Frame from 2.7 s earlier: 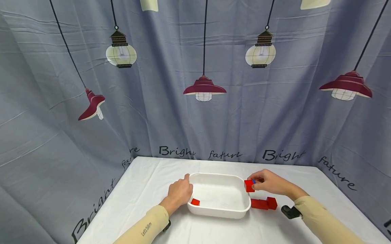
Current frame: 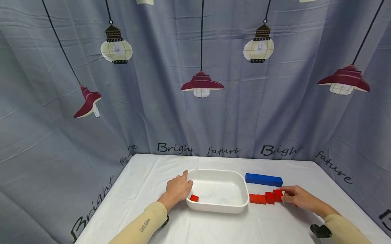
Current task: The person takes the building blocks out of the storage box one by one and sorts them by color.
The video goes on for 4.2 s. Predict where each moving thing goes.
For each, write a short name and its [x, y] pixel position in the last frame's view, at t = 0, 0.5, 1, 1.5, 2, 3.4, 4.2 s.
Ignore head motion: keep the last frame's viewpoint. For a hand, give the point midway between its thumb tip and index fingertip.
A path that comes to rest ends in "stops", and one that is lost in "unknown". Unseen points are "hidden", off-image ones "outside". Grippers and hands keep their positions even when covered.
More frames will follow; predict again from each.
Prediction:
right hand: [284, 195] [282, 200] [278, 198] [278, 198] [279, 192] [233, 179] [212, 185]

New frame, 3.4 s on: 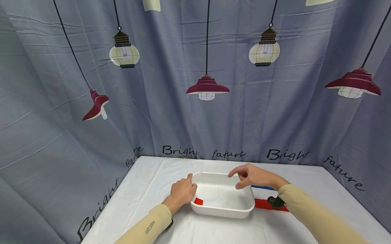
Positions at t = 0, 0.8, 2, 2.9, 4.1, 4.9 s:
red cube block: [199, 202] [199, 202] [199, 202] [199, 202] [213, 190] [236, 182]
right hand: [238, 183] [216, 189] [206, 201] [206, 203] [221, 190] [243, 183]

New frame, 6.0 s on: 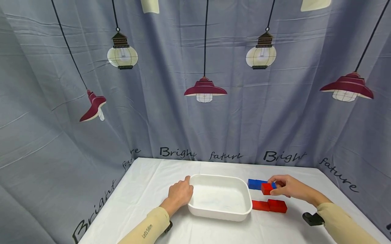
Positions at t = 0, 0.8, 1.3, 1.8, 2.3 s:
red cube block: [267, 189] [286, 194] [295, 203] [292, 208] [291, 207]
right hand: [273, 189] [292, 194] [301, 203] [299, 208] [296, 208]

